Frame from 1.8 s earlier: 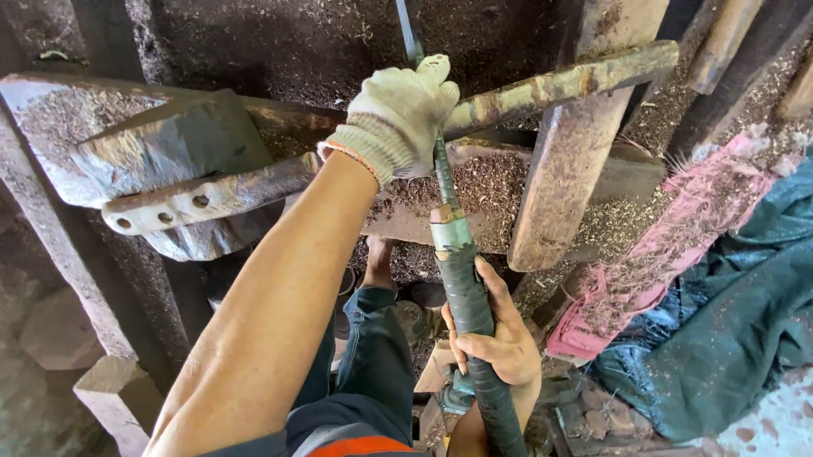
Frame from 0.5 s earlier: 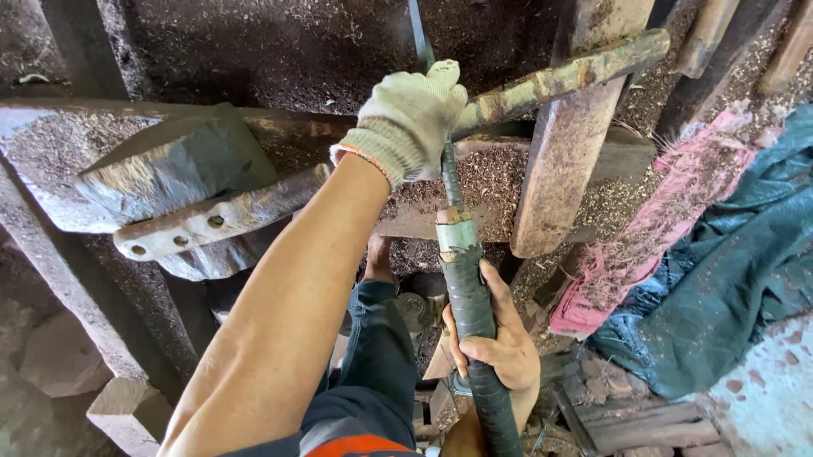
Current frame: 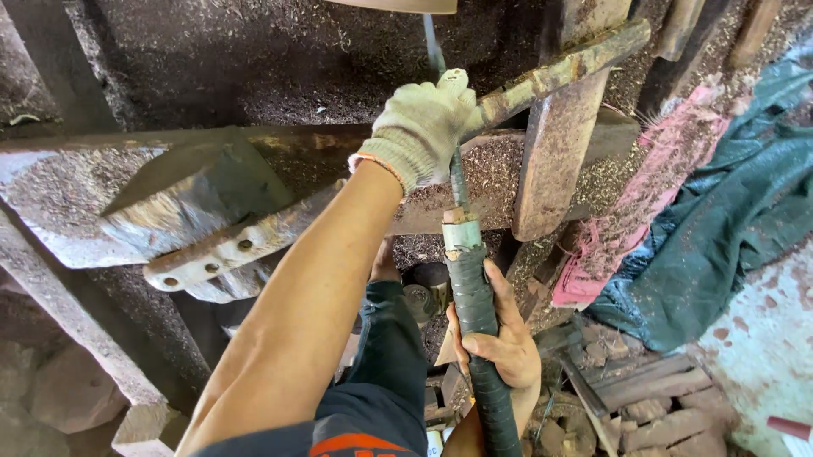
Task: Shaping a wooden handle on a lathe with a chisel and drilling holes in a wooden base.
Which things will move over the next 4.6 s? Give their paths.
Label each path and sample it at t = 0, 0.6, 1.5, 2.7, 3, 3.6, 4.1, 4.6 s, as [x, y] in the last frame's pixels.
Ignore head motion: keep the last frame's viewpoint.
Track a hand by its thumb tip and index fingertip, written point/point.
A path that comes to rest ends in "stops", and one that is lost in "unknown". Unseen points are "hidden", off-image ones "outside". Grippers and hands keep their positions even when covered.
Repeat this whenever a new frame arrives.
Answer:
long chisel with black-wrapped handle: [467, 273] [611, 345] outside outside stops
wooden block mallet with long handle: [318, 209] [364, 186] [364, 186] [359, 120] [359, 122] [303, 147] [307, 151] [309, 151]
left hand: [430, 166]/[457, 117] [447, 67]/[412, 27] [437, 109]/[387, 81] [430, 99]/[427, 102] [425, 96]/[416, 102] [427, 57]/[399, 93] [425, 62]/[396, 91] [433, 56]/[406, 94]
right hand: [470, 343]/[487, 263] [619, 441]/[637, 342] outside unknown

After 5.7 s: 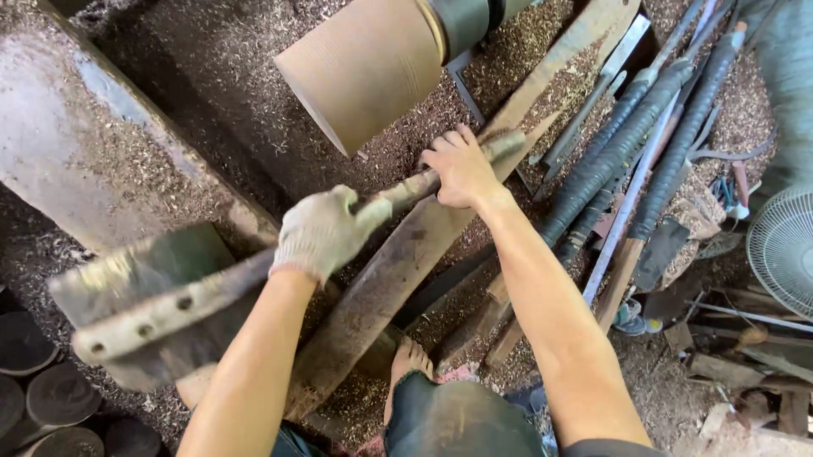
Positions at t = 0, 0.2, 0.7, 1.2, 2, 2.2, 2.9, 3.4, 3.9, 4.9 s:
wooden block mallet with long handle: [254, 273] [257, 274] [256, 291] [271, 276] [279, 230] [278, 229] [276, 229] [282, 234] [281, 244] [319, 242]
turned wooden cylinder: [358, 70] [358, 70] [358, 70] [358, 70] [382, 49] [385, 48] [378, 40] [378, 41] [381, 39] [333, 28]
round faceplate adapter with holes: [433, 28] [433, 28] [433, 28] [433, 28] [396, 15] [399, 13] [394, 5] [394, 0] [401, 1] outside
left hand: [388, 206]/[348, 204] [346, 226]/[320, 205] [276, 215]/[249, 202] [332, 99]/[254, 2] [377, 47]/outside [376, 49]/outside [361, 76]/outside [355, 88]/outside [352, 81]/outside [354, 146]/[271, 72]
right hand: [449, 184]/[429, 162] [443, 187]/[422, 159] [440, 177]/[414, 149] [394, 125]/[400, 119] [395, 119]/[405, 125] [396, 120]/[407, 124] [390, 117]/[403, 119] [388, 116]/[400, 116] [391, 112]/[397, 113] [379, 116]/[382, 113]

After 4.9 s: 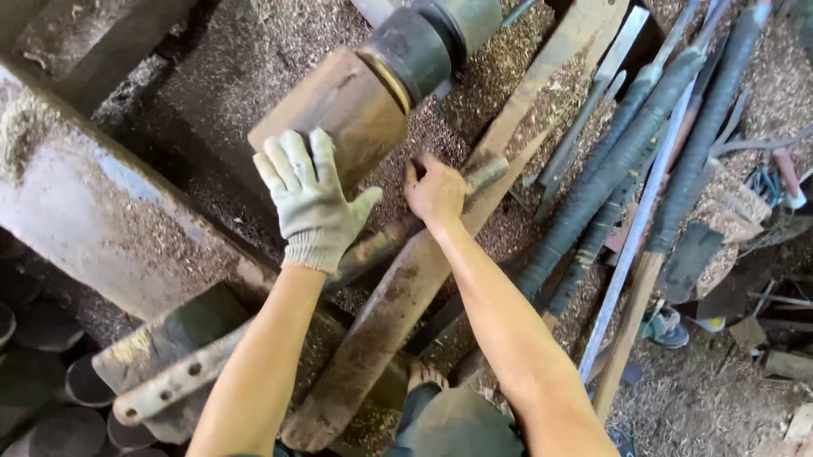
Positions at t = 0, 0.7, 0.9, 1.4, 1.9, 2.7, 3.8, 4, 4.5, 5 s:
wooden block mallet with long handle: [324, 282] [221, 302] [117, 273] [259, 229] [127, 294] [20, 98] stops
turned wooden cylinder: [330, 123] [417, 204] [417, 204] [417, 204] [417, 204] [339, 213] outside outside outside outside
round faceplate adapter with holes: [385, 80] [479, 141] [479, 141] [479, 141] [479, 141] [368, 230] outside outside outside outside
left hand: [373, 196]/[303, 133] [221, 361]/[205, 321] [136, 364]/[125, 325] [296, 241]/[287, 233] [165, 293]/[116, 258] [389, 249]/[364, 239] outside/[177, 427] outside outside unknown
right hand: [409, 164]/[415, 161] [481, 221]/[512, 240] [490, 226]/[519, 249] [478, 220]/[513, 240] [495, 226]/[549, 233] [382, 208]/[402, 180] [264, 188]/[303, 183] [311, 138]/[335, 152] [437, 128]/[453, 107] outside

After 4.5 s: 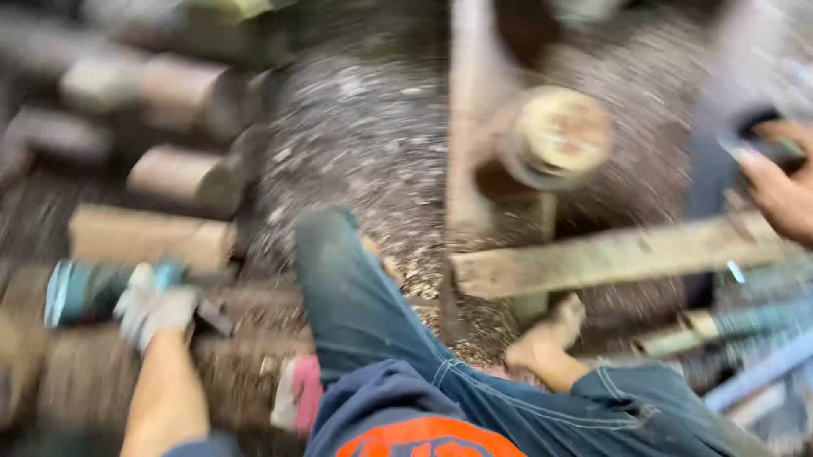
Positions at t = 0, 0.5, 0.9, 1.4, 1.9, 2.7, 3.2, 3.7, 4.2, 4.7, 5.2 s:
teal cordless impact driver: [121, 292] [304, 251] [656, 172] [772, 215] [736, 214] [657, 202] [647, 200] [661, 199] [695, 202] [666, 227] [662, 234]
right hand: [748, 175]/[757, 174] [562, 127]/[586, 52] [559, 257]/[574, 192] [617, 239]/[649, 198] [638, 252]/[633, 220] [620, 258]/[602, 236] [607, 255]/[603, 234] [605, 257]/[600, 230] [623, 263]/[623, 238] [621, 270]/[616, 257] [612, 279]/[611, 259]

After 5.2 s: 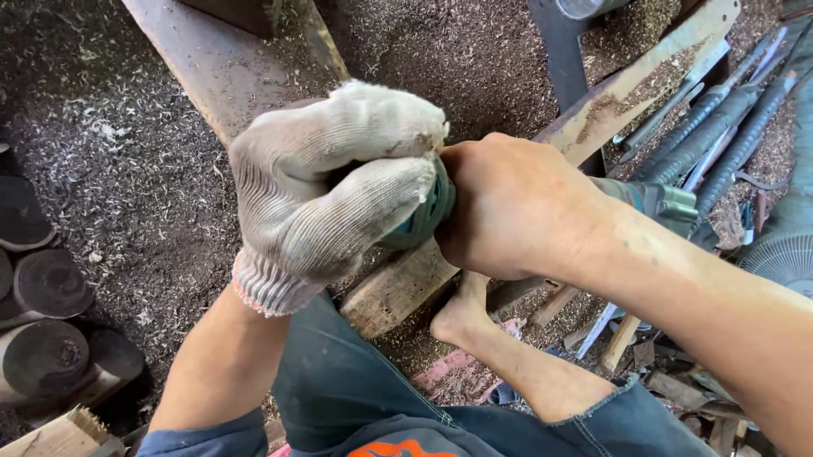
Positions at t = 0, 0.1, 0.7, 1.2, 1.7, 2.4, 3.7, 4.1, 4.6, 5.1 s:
turned wooden cylinder: [327, 268] [327, 268] [327, 268] [327, 268] [327, 268] [327, 268] [327, 268] [327, 268] [327, 268] [347, 163]
round faceplate adapter with holes: [334, 235] [334, 235] [334, 235] [334, 235] [334, 235] [334, 235] [301, 171] [499, 267] [490, 231] [490, 231]
teal cordless impact driver: [434, 201] [432, 204] [404, 162] [357, 155] [316, 195] [362, 167] [587, 95] [651, 198] [663, 199] [661, 170]
left hand: [415, 181]/[420, 150] [415, 181]/[423, 141] [390, 99]/[383, 57] [343, 125]/[340, 105] [290, 145]/[293, 127] [283, 81]/[302, 63] [354, 254]/[318, 150] [516, 299]/[547, 250] [510, 272]/[526, 210] [305, 121]/[267, 99]
right hand: [447, 230]/[442, 196] [449, 234]/[442, 199] [444, 201]/[453, 158] [416, 187]/[413, 152] [402, 214]/[403, 185] [395, 170]/[410, 155] [536, 134]/[539, 102] [628, 177]/[642, 175] [638, 187]/[660, 186] [538, 169]/[560, 147]

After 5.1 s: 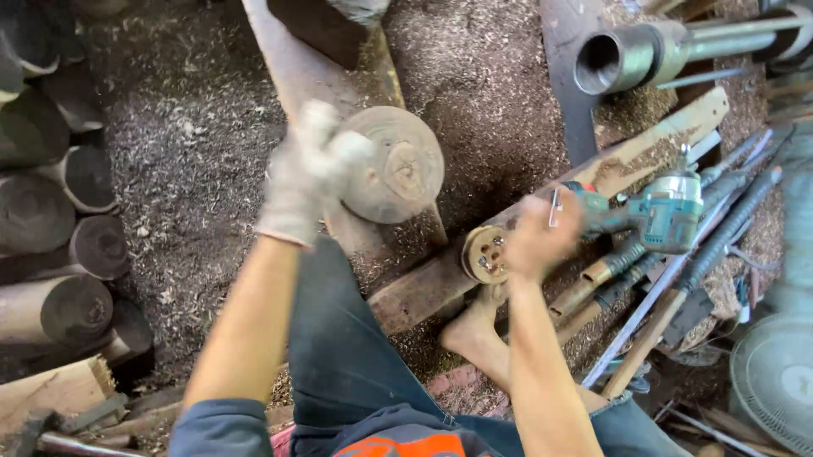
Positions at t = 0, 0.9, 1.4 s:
turned wooden cylinder: [385, 168] [156, 190] outside
left hand: [356, 135]/[328, 117] [110, 211]/[150, 183] outside
right hand: [538, 202]/[558, 186] [302, 147]/[321, 147] [9, 248]/[27, 226]

